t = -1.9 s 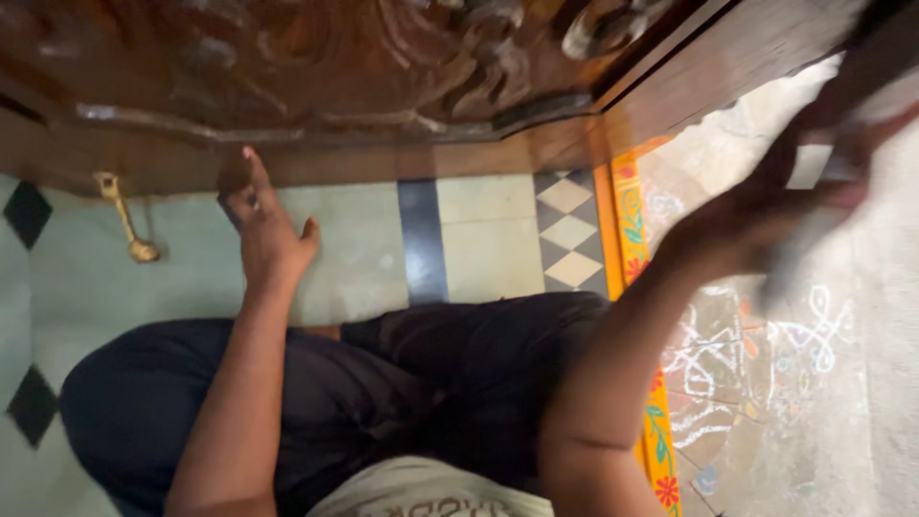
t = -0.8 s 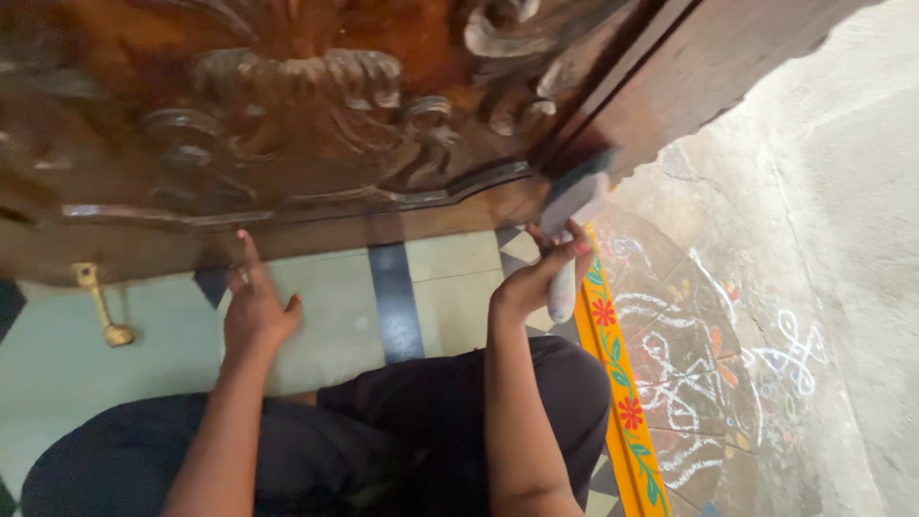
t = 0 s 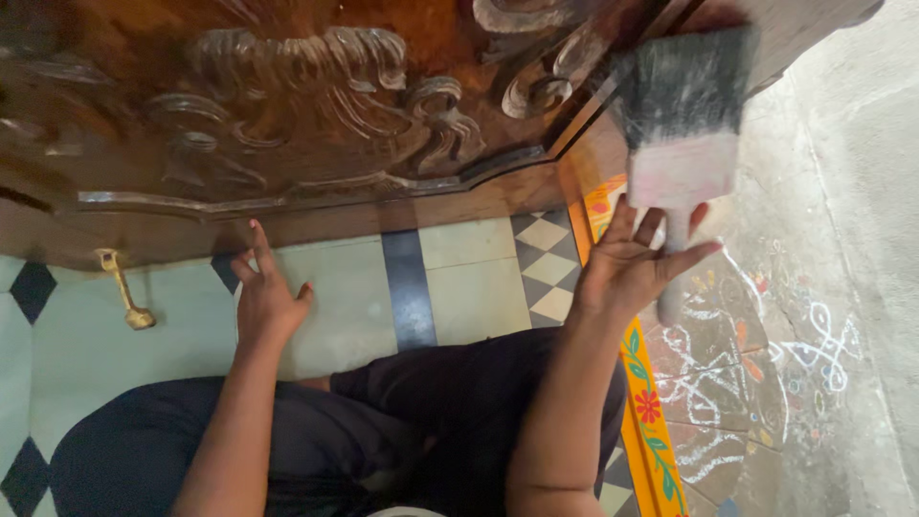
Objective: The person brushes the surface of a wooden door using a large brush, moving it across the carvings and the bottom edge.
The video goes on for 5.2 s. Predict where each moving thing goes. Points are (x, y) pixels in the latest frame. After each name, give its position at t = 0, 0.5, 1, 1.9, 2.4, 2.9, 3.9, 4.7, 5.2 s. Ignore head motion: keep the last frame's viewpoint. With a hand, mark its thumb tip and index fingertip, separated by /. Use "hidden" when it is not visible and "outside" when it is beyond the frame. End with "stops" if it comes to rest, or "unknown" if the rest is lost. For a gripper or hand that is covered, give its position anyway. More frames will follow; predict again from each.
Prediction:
large paintbrush with black bristles: (681, 169) (852, 124) (649, 196) (724, 157) (728, 151) (825, 102) (864, 133) (669, 154) (610, 180)
right hand: (718, 254)/(697, 195) (837, 150)/(898, 145) (662, 225)/(662, 242) (707, 193)/(704, 210) (741, 204)/(724, 209) (811, 132)/(817, 117) (830, 127)/(833, 116) (653, 195)/(663, 207) (591, 214)/(596, 229)

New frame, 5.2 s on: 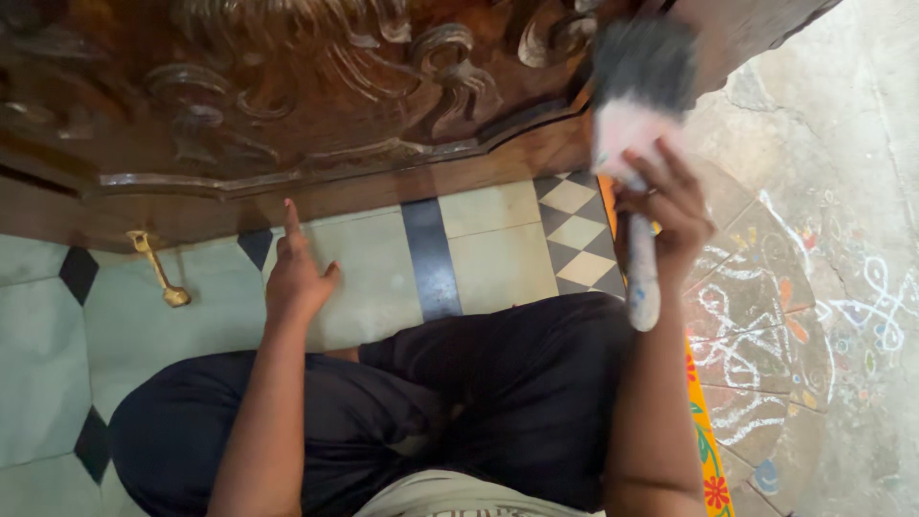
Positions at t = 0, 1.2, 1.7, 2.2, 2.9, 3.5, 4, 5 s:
large paintbrush with black bristles: (636, 146) (606, 145) (617, 149) (650, 151) (539, 171) (620, 160) (511, 178) (526, 184)
right hand: (614, 186)/(619, 202) (600, 176)/(602, 185) (609, 173)/(615, 176) (636, 174)/(646, 181) (552, 200)/(556, 198) (616, 187)/(634, 186) (530, 194)/(541, 187) (550, 193)/(559, 181)

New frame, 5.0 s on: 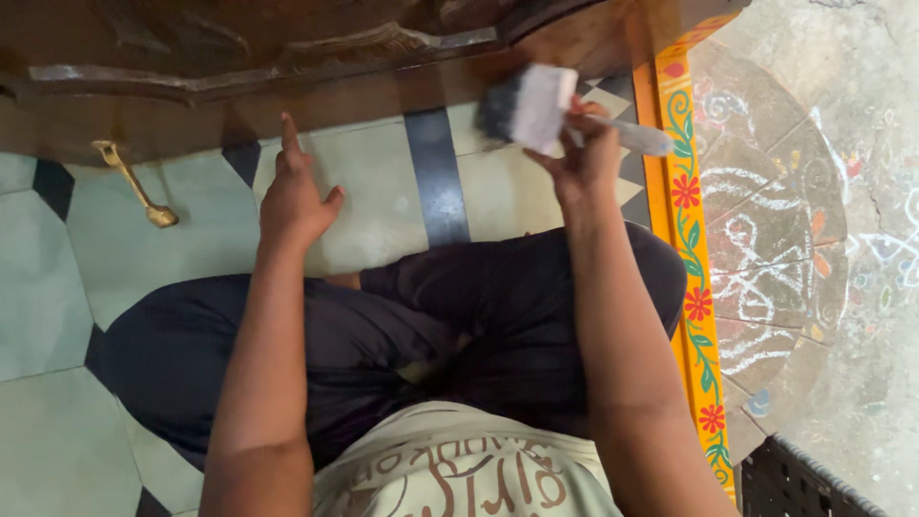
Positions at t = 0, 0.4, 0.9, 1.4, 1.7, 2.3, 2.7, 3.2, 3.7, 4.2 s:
large paintbrush with black bristles: (549, 111) (411, 164) (426, 188) (559, 117) (669, 109) (596, 116) (487, 136) (663, 107) (560, 117) (613, 98)
left hand: (338, 194)/(276, 115) (385, 217)/(354, 158) (382, 201)/(378, 184) (358, 177)/(280, 118) (352, 168)/(269, 113) (347, 172)/(270, 110) stops
right hand: (576, 122)/(587, 109) (464, 168)/(462, 152) (484, 229)/(484, 207) (574, 142)/(615, 137) (661, 138)/(701, 153) (574, 135)/(585, 156) (496, 169)/(541, 173) (640, 129)/(653, 160) (551, 133)/(560, 165) (606, 131)/(655, 143)

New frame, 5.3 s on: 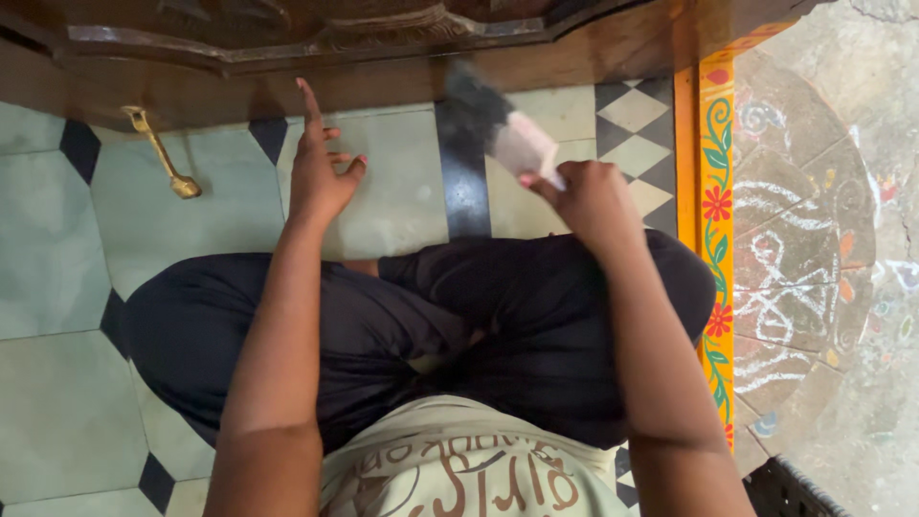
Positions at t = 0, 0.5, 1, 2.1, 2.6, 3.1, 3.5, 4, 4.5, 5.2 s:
large paintbrush with black bristles: (520, 144) (770, 103) (720, 89) (400, 141) (193, 157) (145, 150) (313, 151) (179, 159) (223, 144) (263, 161)
left hand: (360, 159)/(296, 83) (362, 152)/(287, 82) (358, 152)/(280, 81) (88, 126)/(76, 130) (50, 142)/(71, 128) (35, 147)/(71, 109) (65, 137)/(95, 112) (75, 128)/(107, 104) (46, 133)/(75, 109) (38, 129)/(68, 106)
right hand: (530, 171)/(570, 192) (727, 141)/(746, 181) (693, 122)/(697, 165) (391, 182)/(425, 203) (217, 199)/(264, 194) (175, 196)/(220, 184) (311, 192)/(348, 210) (197, 193)/(245, 203) (242, 181)/(282, 175) (275, 193)/(311, 212)

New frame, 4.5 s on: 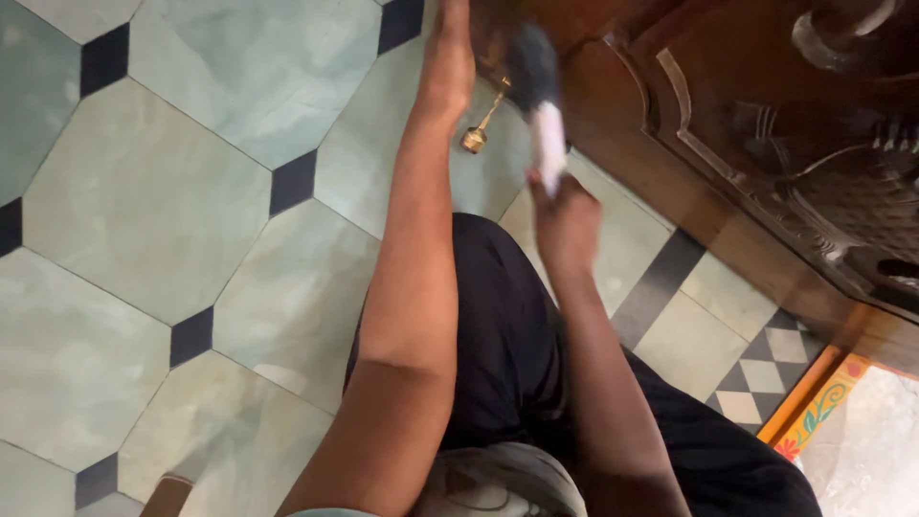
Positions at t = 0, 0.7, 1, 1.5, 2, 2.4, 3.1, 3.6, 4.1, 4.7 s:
large paintbrush with black bristles: (547, 136) (562, 179) (497, 92) (602, 180) (721, 323) (707, 315) (716, 326) (705, 304) (542, 171) (709, 324)
brass door stopper: (488, 115) (488, 115) (488, 115) (488, 115) (493, 91) (513, 78) (541, 62) (536, 69) (546, 70) (536, 64)
left hand: outside outside (442, 7)/outside (519, 71)/(485, 30) (490, 128)/(468, 128) (513, 77)/(488, 75) (529, 37)/(517, 37) (523, 40)/(505, 38) (537, 44)/(513, 40) (516, 32)/(490, 28)
right hand: (533, 176)/(555, 196) (549, 210)/(551, 243) (490, 136)/(513, 164) (585, 213)/(596, 241) (696, 327)/(674, 350) (687, 316)/(662, 336) (697, 328)/(665, 342) (676, 303)/(651, 311) (536, 203)/(542, 220) (681, 310)/(653, 317)

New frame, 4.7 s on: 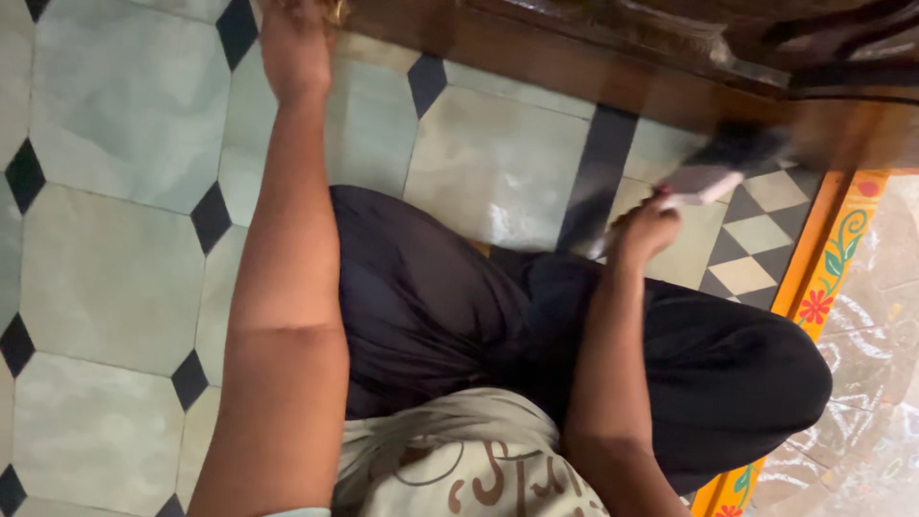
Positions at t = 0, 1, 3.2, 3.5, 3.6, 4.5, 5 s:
large paintbrush with black bristles: (698, 184) (451, 111) (517, 127) (589, 151) (642, 172) (774, 172) (617, 145)
brass door stopper: (337, 10) (322, 6) hidden (328, 15) (329, 9) outside outside
left hand: outside/(298, 0) outside/(296, 3) (306, 6)/outside (301, 7)/(294, 4) outside (381, 61)/outside (388, 73)/(341, 7)
right hand: (659, 182)/(637, 203) (438, 135)/(447, 169) (505, 157)/(523, 176) (571, 177)/(584, 202) (618, 187)/(618, 220) (740, 165)/(740, 174) (584, 162)/(583, 175)

